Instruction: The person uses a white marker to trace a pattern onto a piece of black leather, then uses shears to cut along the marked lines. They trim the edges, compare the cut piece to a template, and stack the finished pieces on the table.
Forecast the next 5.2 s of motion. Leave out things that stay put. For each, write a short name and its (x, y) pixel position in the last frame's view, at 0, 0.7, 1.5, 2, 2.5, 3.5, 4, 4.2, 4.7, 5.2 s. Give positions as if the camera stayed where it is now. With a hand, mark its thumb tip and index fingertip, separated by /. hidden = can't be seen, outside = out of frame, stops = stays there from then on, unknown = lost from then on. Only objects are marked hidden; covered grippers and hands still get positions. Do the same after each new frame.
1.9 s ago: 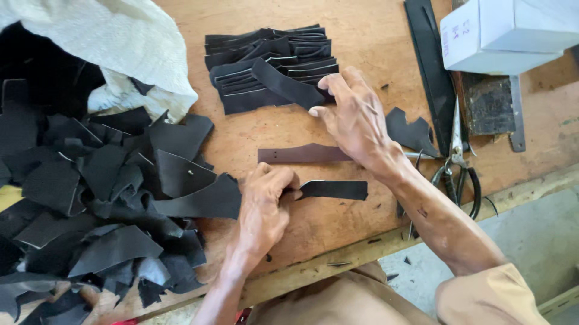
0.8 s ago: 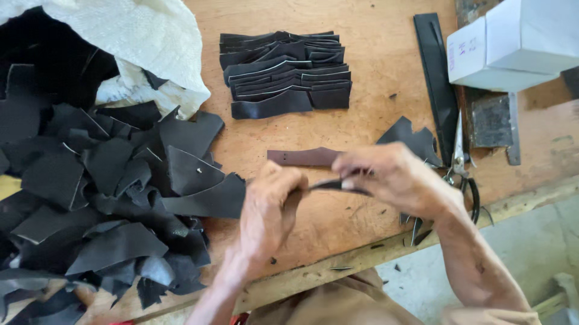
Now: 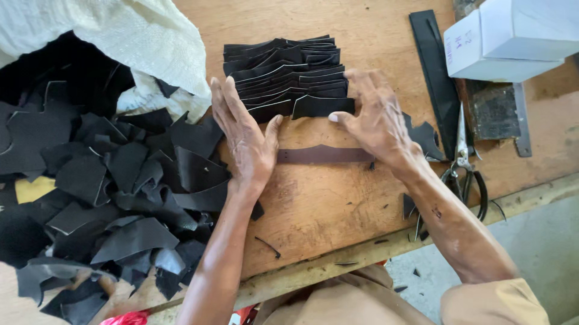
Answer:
white marker pen: (382, 151) (382, 151) (382, 151) (382, 151) (382, 151) (382, 151) (412, 159) (473, 131) (482, 190) (510, 156)
black-handled shears: (462, 161) (462, 161) (462, 161) (462, 161) (462, 161) (462, 161) (462, 161) (462, 161) (464, 170) (473, 134)
short black leather strip: (323, 107) (324, 102) (310, 101) (321, 111) stops
short tapered black leather strip: (270, 111) (260, 111) (257, 110) (270, 123) stops
small black leather trimmings: (413, 215) (413, 215) (413, 215) (413, 215) (413, 215) (413, 215) (413, 215) (413, 215) (431, 202) (437, 245)
left hand: (279, 118)/(225, 77) (291, 127)/(297, 96) (313, 140)/(291, 105) (291, 129)/(269, 102) (279, 131)/(237, 95) (272, 127)/(254, 96) (367, 214)/(363, 176) (383, 211)/(378, 172) (416, 221)/(414, 180) (405, 189)/(434, 161)
right hand: (333, 117)/(348, 73) (338, 104)/(340, 75) (325, 115)/(306, 99) (348, 102)/(340, 85) (333, 122)/(327, 94) (381, 119)/(368, 103) (417, 165)/(421, 154) (467, 146)/(471, 142) (460, 212)/(482, 211) (481, 176)/(509, 175)

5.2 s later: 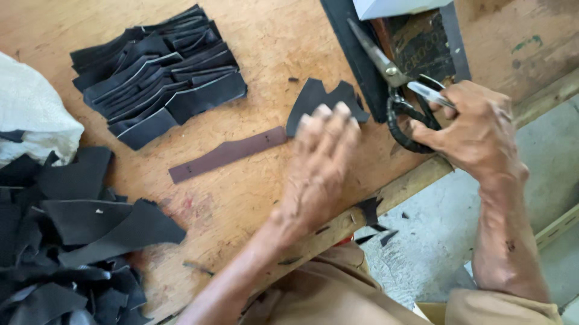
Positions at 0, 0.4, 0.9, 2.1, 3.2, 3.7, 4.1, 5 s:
brown strap template: (228, 153) (228, 153) (228, 153) (228, 153) (252, 184) stops
white marker pen: (434, 96) (372, 132) (373, 58) (345, 59) (347, 69) stops
notched black leather scrap: (322, 99) (310, 95) (302, 93) (302, 93) (277, 165) (274, 161) (270, 161) (263, 161)
left hand: (327, 163)/(353, 122) (325, 128)/(304, 87) (377, 200)/(382, 161) (238, 196)/(218, 165) (234, 211)/(207, 178) (234, 205)/(207, 172) (237, 205)/(210, 171) (237, 205)/(237, 189)
right hand: (413, 123)/(443, 116) (397, 132)/(370, 111) (381, 80)/(383, 51) (338, 112)/(346, 74) (314, 169)/(316, 124) (314, 167)/(316, 125) (317, 163)/(320, 121) (318, 170)/(296, 157)

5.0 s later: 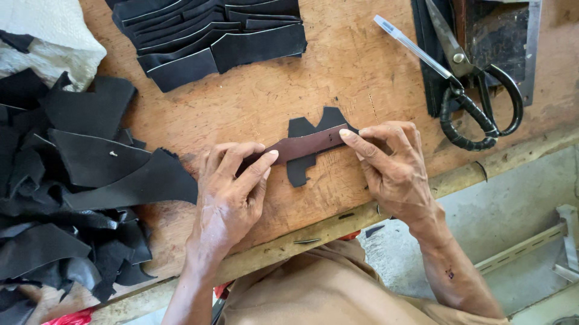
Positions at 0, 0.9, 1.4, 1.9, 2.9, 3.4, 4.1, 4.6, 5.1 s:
brown strap template: (291, 148) (253, 175) (226, 191) (154, 237) stops
notched black leather scrap: (318, 129) (224, 201) (154, 250) outside stops
black leather scrap with white fleck: (95, 159) (95, 159) (91, 169) outside (45, 249) hidden hidden hidden hidden
left hand: (266, 172)/(274, 154) (256, 248)/(256, 231) (60, 203)/outside outside outside outside outside outside outside
right hand: (358, 152)/(343, 133) (305, 171)/(284, 157) (288, 176)/(269, 163) (224, 191)/(205, 168) outside (64, 255)/(28, 234) outside outside outside

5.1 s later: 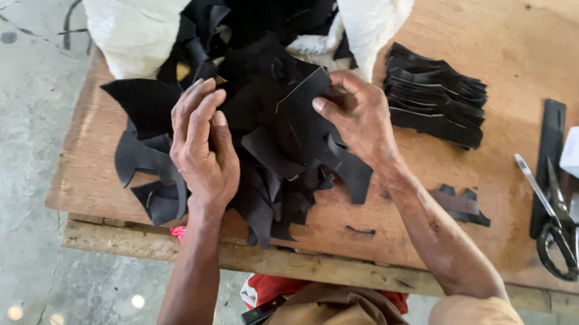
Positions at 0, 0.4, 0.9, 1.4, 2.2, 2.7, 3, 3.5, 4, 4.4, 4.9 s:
brown strap template: (441, 198) (441, 198) (453, 220) (461, 237) (500, 217) (467, 214) (463, 212) (461, 208) (458, 209) (458, 208) (452, 207)
pronged black leather scrap: (306, 113) (359, 122) (416, 193) (431, 196) (434, 206) (439, 211) (437, 210) stops
left hand: (218, 109)/(220, 91) (259, 138)/(256, 117) (380, 230)/(382, 169) (410, 217)/(410, 168) (396, 209)/(398, 174) (396, 212)/(403, 175) (397, 212)/(402, 175) (395, 211)/(400, 174) (393, 212)/(396, 175) (393, 210)/(397, 174) (391, 210)/(399, 180)
right hand: (313, 101)/(317, 84) (386, 134)/(402, 119) (445, 205)/(460, 193) (464, 254)/(465, 227) (494, 234)/(505, 210) (464, 233)/(474, 210) (461, 232)/(471, 209) (464, 226)/(475, 196) (462, 226)/(469, 198) (462, 225)/(468, 199) (462, 224)/(457, 207)

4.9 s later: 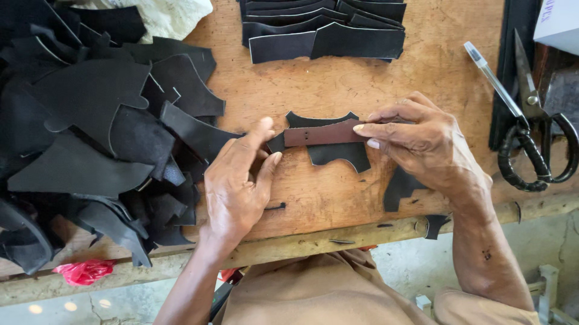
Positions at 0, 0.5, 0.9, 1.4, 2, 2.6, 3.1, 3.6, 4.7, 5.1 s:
brown strap template: (346, 132) (348, 131) (349, 132) (348, 132) (348, 134) (353, 134) (361, 132) (363, 138) (356, 134) (354, 136)
notched black leather scrap: (401, 184) (401, 184) (401, 184) (401, 184) (401, 184) (401, 184) (401, 184) (436, 183) (399, 134) (392, 130)
pronged black leather scrap: (324, 145) (324, 145) (324, 146) (324, 146) (324, 147) (333, 148) (333, 134) (331, 136) (324, 128) (323, 129)
left hand: (276, 157)/(265, 120) (261, 179)/(282, 141) (262, 183)/(283, 142) (260, 182)/(282, 143) (262, 182)/(283, 143) (291, 183)/(302, 144) (330, 179)/(357, 140) (347, 177)/(372, 148) (354, 180)/(357, 143) (346, 178)/(356, 146)
right hand: (373, 144)/(359, 128) (372, 143)/(360, 126) (372, 145)/(359, 130) (370, 144)/(359, 129) (370, 145)/(360, 129) (380, 146)/(366, 131) (433, 188)/(437, 153) (441, 204)/(439, 157) (430, 147)/(446, 101) (426, 139)/(443, 97)

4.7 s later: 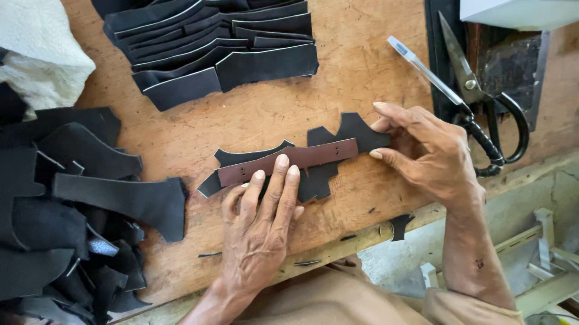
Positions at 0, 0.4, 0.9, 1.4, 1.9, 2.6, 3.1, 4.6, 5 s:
brown strap template: (289, 158) (290, 159) (288, 159) (290, 161) (290, 162) (289, 160) (291, 160) (278, 165) (263, 155)
notched black leather scrap: (342, 140) (332, 140) (330, 136) (328, 141) (327, 140) (335, 138) (330, 138) hidden hidden
pronged black leather scrap: (253, 160) (253, 160) (251, 160) (253, 162) (252, 162) (252, 162) (254, 160) (235, 171) (234, 153)
left hand: (299, 207)/(291, 170) (290, 205)/(292, 173) (293, 205)/(292, 172) (294, 206)/(293, 172) (295, 208)/(293, 173) (295, 207)/(294, 173) (297, 207)/(295, 172) (291, 218)/(287, 182) (290, 213)/(286, 175)
right hand: (374, 153)/(379, 103) (367, 146)/(374, 100) (371, 119)/(363, 83) (368, 137)/(363, 100) (367, 136)/(365, 97) (377, 131)/(373, 94) (368, 136)/(368, 93) (71, 173)/(33, 133) (48, 172)/(25, 145)

